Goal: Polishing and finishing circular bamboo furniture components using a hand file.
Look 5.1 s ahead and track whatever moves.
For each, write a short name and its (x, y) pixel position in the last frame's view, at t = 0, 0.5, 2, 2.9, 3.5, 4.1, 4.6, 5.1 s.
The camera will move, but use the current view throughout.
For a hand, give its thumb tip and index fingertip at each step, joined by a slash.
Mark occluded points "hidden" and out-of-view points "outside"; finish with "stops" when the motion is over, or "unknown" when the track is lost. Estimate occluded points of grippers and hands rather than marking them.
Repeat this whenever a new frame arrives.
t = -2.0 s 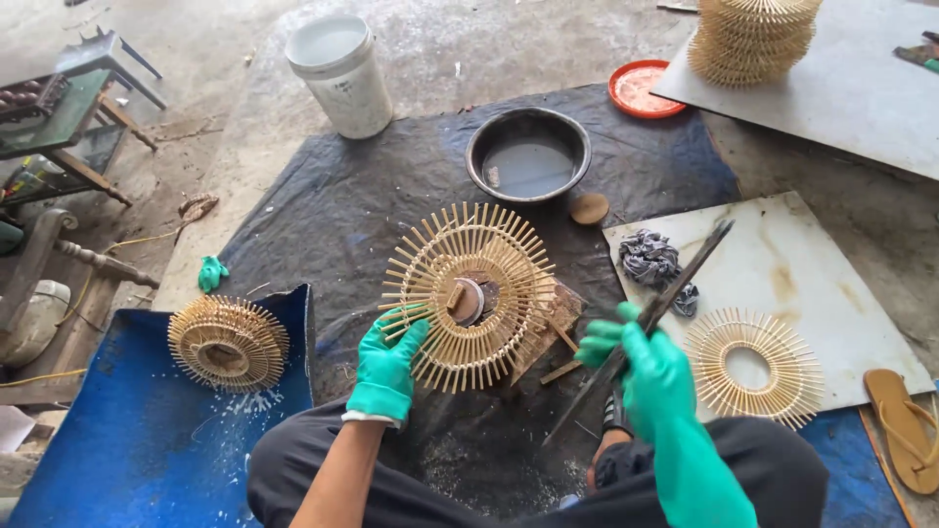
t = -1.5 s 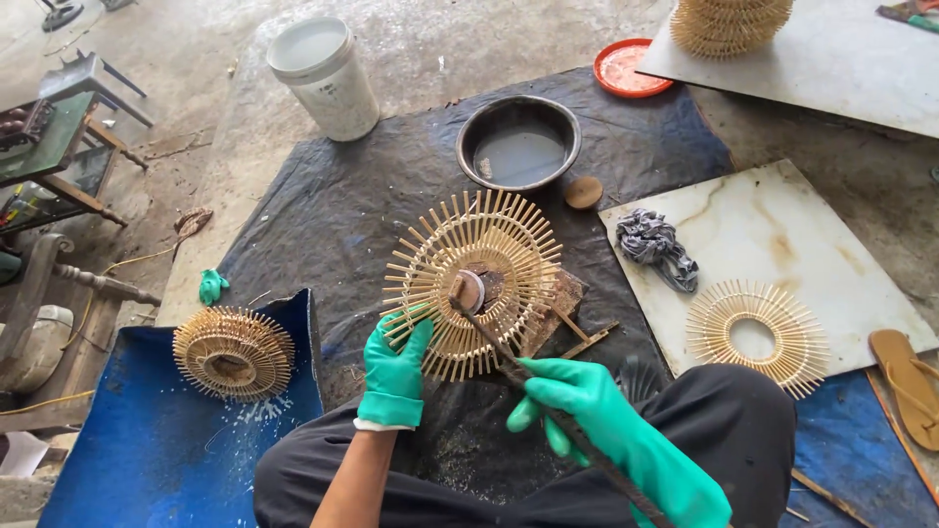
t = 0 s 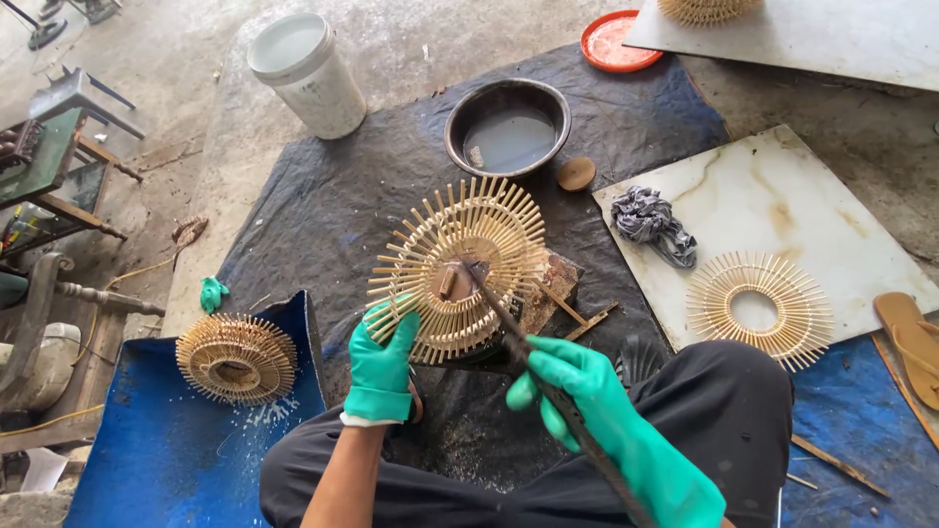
spoked bamboo ring: (459, 270) (465, 269) (473, 281) (466, 273) (463, 273) (484, 275) (464, 276) (470, 280)
long dark metal file: (558, 396) (558, 398) (556, 414) (551, 407) (554, 417) (557, 413) (567, 421) (572, 437)
right hand: (537, 361)/(520, 348) (536, 365)/(522, 349) (531, 369)/(509, 358) (532, 376)/(517, 360) stops

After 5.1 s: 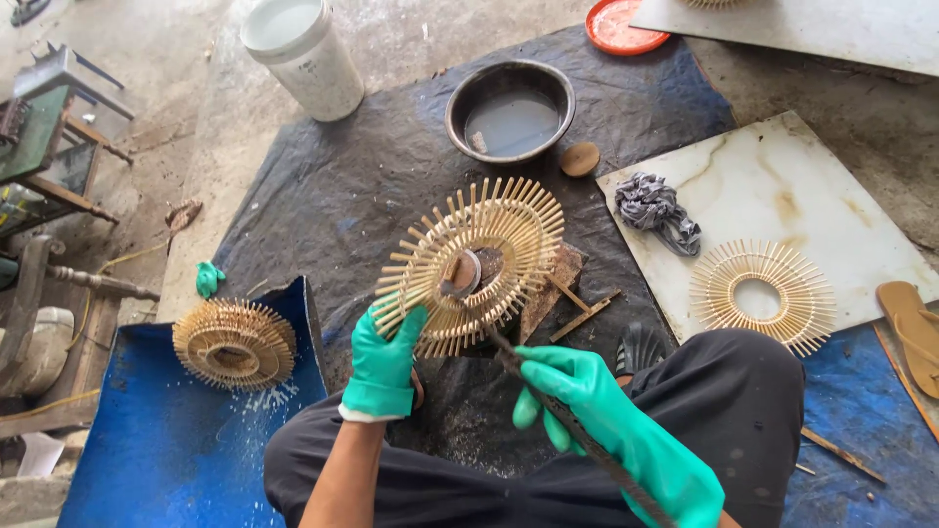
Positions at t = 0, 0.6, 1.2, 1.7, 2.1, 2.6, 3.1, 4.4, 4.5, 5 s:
long dark metal file: (575, 425) (554, 388) (555, 411) (553, 389) (565, 409) (555, 391) (565, 405) (556, 393) (558, 414) (557, 408)

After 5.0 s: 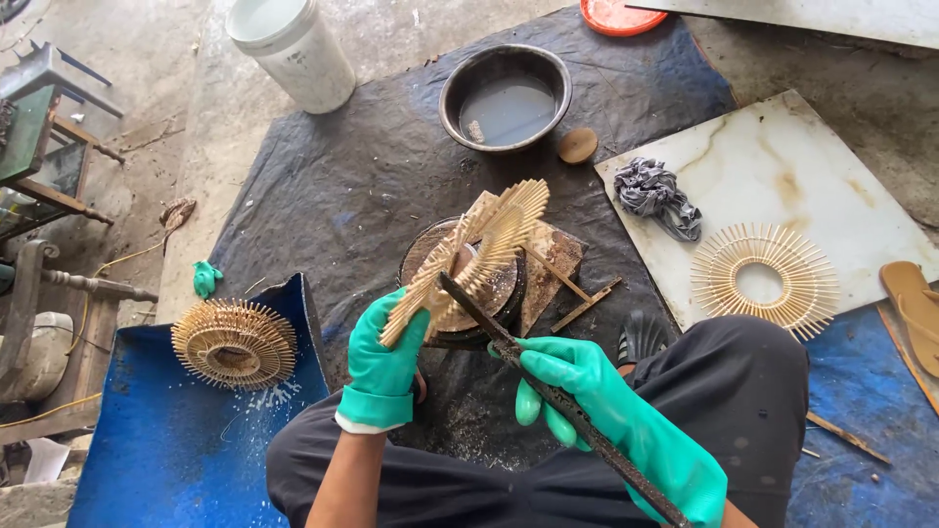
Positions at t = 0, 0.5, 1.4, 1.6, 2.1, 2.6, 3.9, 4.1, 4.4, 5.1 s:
long dark metal file: (562, 402) (579, 419) (561, 390) (567, 404) (562, 405) (562, 404) (556, 388) (561, 397) (563, 400) (555, 393)
left hand: (423, 318)/(410, 292) (414, 312)/(405, 293) (413, 311)/(403, 293) (418, 312)/(406, 287) (410, 311)/(400, 294) (407, 309)/(399, 293) (405, 305)/(391, 287) (404, 306)/(390, 286) (411, 310)/(398, 287) (407, 312)/(396, 293)

